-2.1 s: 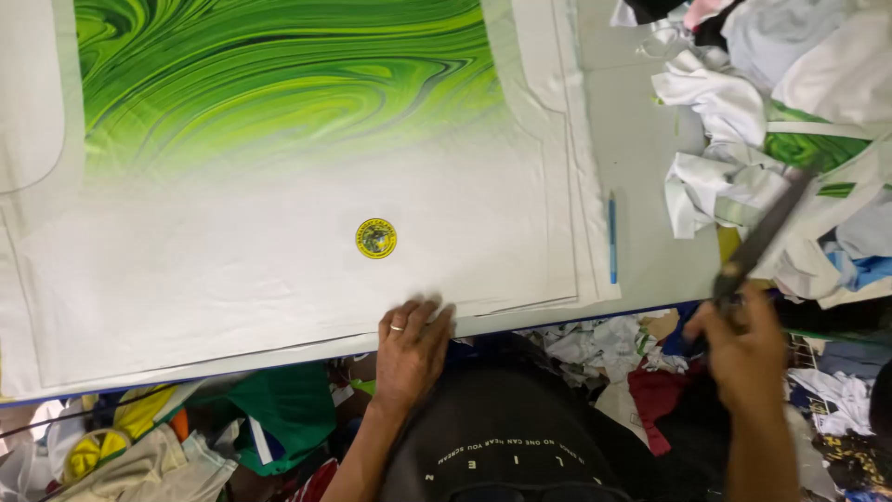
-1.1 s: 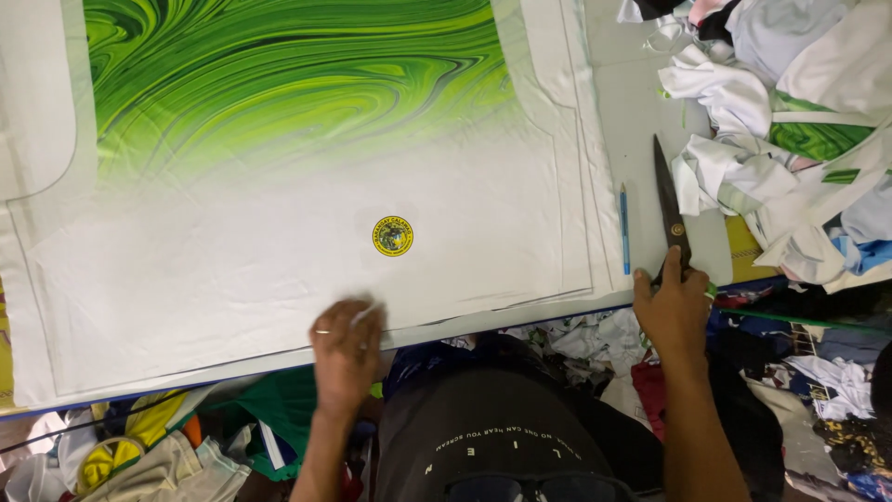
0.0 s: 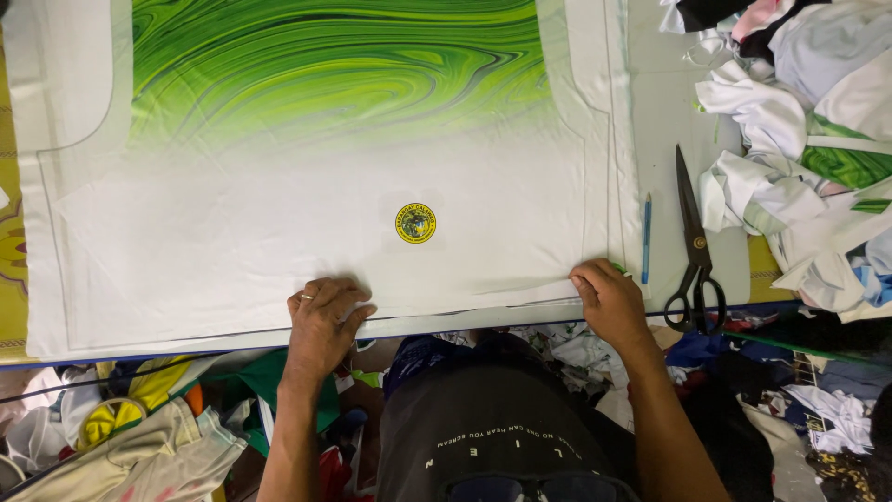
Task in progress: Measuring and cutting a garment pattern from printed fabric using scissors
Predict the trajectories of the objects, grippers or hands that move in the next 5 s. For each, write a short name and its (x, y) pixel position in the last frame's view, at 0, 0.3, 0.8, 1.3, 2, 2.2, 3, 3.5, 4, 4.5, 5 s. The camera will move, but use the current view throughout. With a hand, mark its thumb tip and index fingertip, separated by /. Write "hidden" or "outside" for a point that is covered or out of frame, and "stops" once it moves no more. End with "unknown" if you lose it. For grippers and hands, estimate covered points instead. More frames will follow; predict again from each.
green and white printed fabric: (334, 146) (334, 145) (335, 146) (335, 147) (334, 148) (336, 146) (332, 141) (368, 133) (363, 131) (364, 131) (329, 137)
left hand: (373, 308)/(366, 301) (371, 303)/(366, 298) (373, 301)/(369, 292) (370, 296)/(367, 294) (367, 301)/(364, 302) (369, 300)/(365, 299) (368, 300)/(367, 293) (305, 291)/(301, 285) (154, 309)/(156, 323) (156, 315)/(154, 333) (148, 313)/(134, 315)
right hand: (575, 277)/(570, 281) (575, 276)/(570, 280) (580, 272)/(576, 274) (575, 278)/(571, 280) (576, 280)/(572, 285) (575, 283)/(573, 286) (584, 278)/(590, 268) (576, 281)/(586, 277) (569, 278)/(577, 282) (571, 277)/(578, 284) (577, 275)/(585, 250)

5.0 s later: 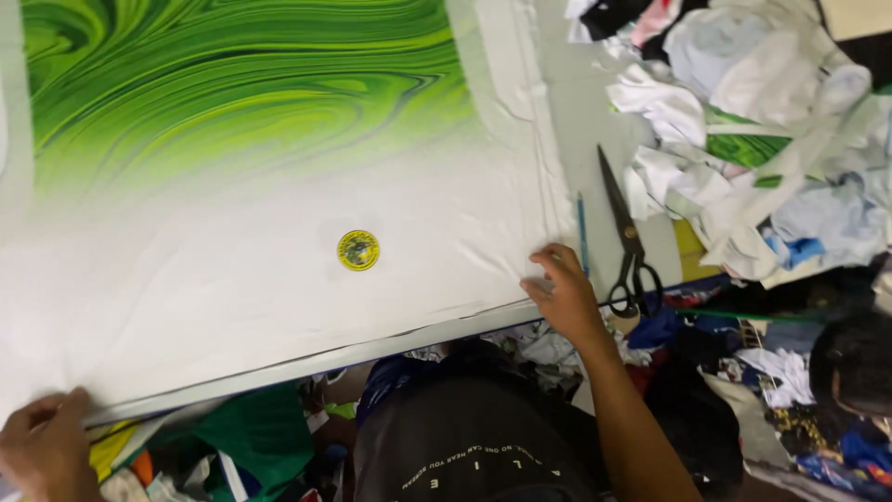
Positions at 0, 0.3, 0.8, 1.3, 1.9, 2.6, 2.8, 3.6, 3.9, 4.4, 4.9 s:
large black scissors: (627, 236) (630, 225) (629, 283) (558, 401) (537, 348) (543, 319) (542, 319) (540, 253) (539, 250) (538, 232) (542, 225)
green and white printed fabric: (265, 174) (290, 169) stops
left hand: (80, 388)/(63, 393) (113, 345)/(88, 343) (385, 240)/(362, 201) (387, 244)/(363, 203) (388, 242)/(365, 202) (387, 245)/(365, 202) (387, 247)/(363, 203) (386, 244)/(362, 200) (386, 243)/(362, 199) (385, 242)/(360, 198) (515, 188)/(500, 161)
right hand: (525, 283)/(529, 258) (627, 261)/(637, 249) (612, 351)/(620, 331) (561, 457)/(563, 460) (534, 403)/(525, 389) (531, 361)/(539, 375) (533, 364)/(551, 379) (528, 289)/(540, 309) (528, 286)/(547, 307) (519, 264)/(551, 285) (529, 267)/(554, 286)

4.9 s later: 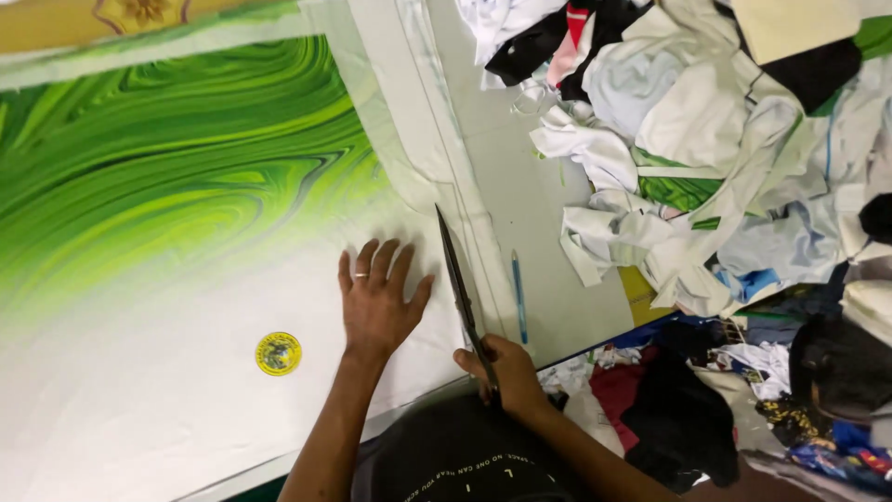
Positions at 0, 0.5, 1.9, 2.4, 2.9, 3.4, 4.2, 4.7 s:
large black scissors: (466, 307) (502, 269) (476, 250) (440, 246) (411, 219) (390, 182) (354, 122) (340, 91)
right hand: (457, 354)/(485, 372) (530, 318)/(546, 314) (495, 297)/(525, 290) (447, 291)/(477, 297) (408, 268)/(436, 280) (391, 231)/(426, 238) (347, 164)/(389, 175) (323, 120)/(365, 149)

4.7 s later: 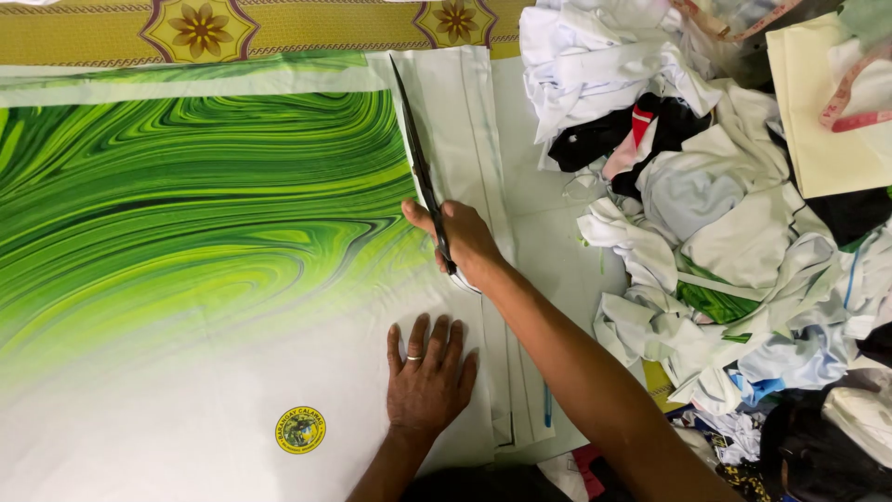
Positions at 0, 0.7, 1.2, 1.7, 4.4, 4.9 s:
large black scissors: (424, 174) (419, 150) (464, 152) (553, 190) (553, 190) (551, 181)
blue pen: (548, 402) (548, 402) (548, 402) (548, 402) (685, 468) outside
white fabric offcut strip: hidden (479, 213) (488, 268) (495, 262) hidden hidden
left hand: (472, 352)/(459, 324) (474, 353)/(460, 324) (473, 355)/(461, 326) (477, 355)/(465, 324) outside (512, 495)/(488, 467)
right hand: (399, 199)/(433, 228) (394, 180)/(438, 202) (462, 199)/(475, 209) (505, 286)/(500, 271) (598, 317)/(608, 316) (546, 262)/(559, 247)

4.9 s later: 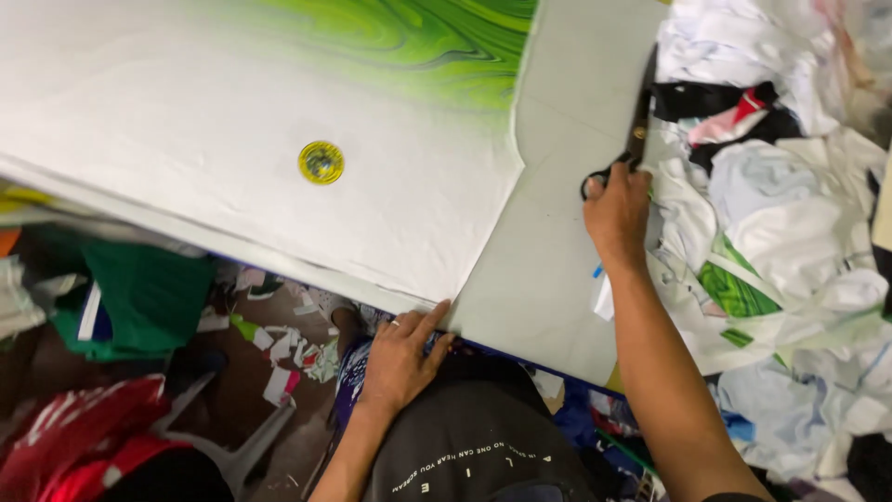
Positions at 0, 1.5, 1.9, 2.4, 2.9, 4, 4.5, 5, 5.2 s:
large black scissors: (636, 137) (527, 339) (526, 338) (519, 337) (493, 326) (452, 305) (438, 294) (421, 287) (400, 274)
green and white printed fabric: (279, 91) (307, 121) (307, 121) (308, 119) (312, 116) (314, 108) (316, 109) (324, 109) (331, 109)
left hand: (452, 337)/(445, 300) (441, 321)/(429, 311) (433, 321)/(432, 312) (431, 322)/(433, 311) (433, 325)/(434, 314) (432, 329)/(431, 318) (429, 327)/(433, 324) (426, 326)/(429, 324) (426, 327)/(426, 333)
right hand: (595, 184)/(614, 175) (558, 388)/(575, 369) (559, 384)/(570, 368) (542, 387)/(567, 364) (514, 374)/(544, 352) (466, 355)/(495, 343) (448, 343)/(471, 332) (423, 331)/(452, 326) (405, 318)/(434, 314)

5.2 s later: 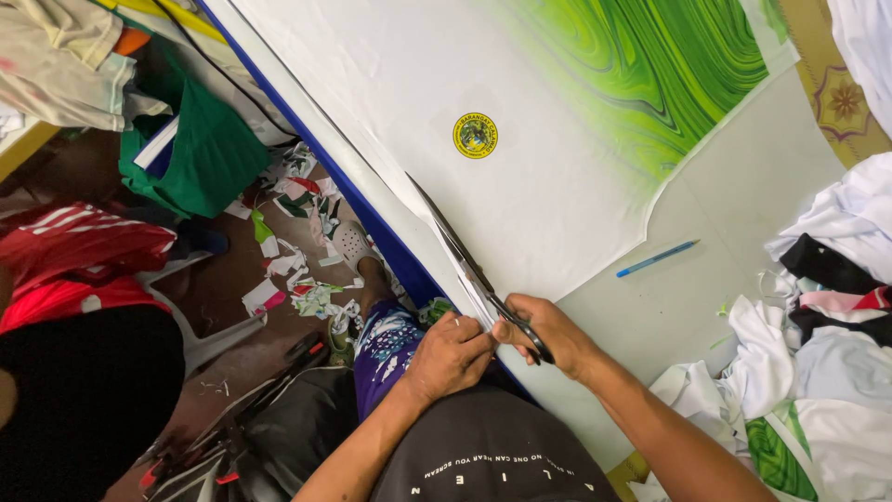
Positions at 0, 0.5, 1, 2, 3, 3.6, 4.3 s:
large black scissors: (477, 276) (469, 270) (448, 250) (444, 225) (389, 156) (387, 152) (330, 95)
green and white printed fabric: (481, 89) (480, 49) stops
left hand: (493, 344)/(489, 349) (431, 248)/(426, 226) (407, 233)/(404, 205) (400, 236)/(405, 216) (344, 167)/(340, 134) (345, 165)/(336, 123) (340, 162)/(331, 122)
right hand: (485, 327)/(505, 335) (472, 321)/(495, 329) (449, 307)/(482, 305) (448, 282)/(492, 272) (396, 206)/(441, 206) (391, 198)/(431, 203) (341, 145)/(380, 146)

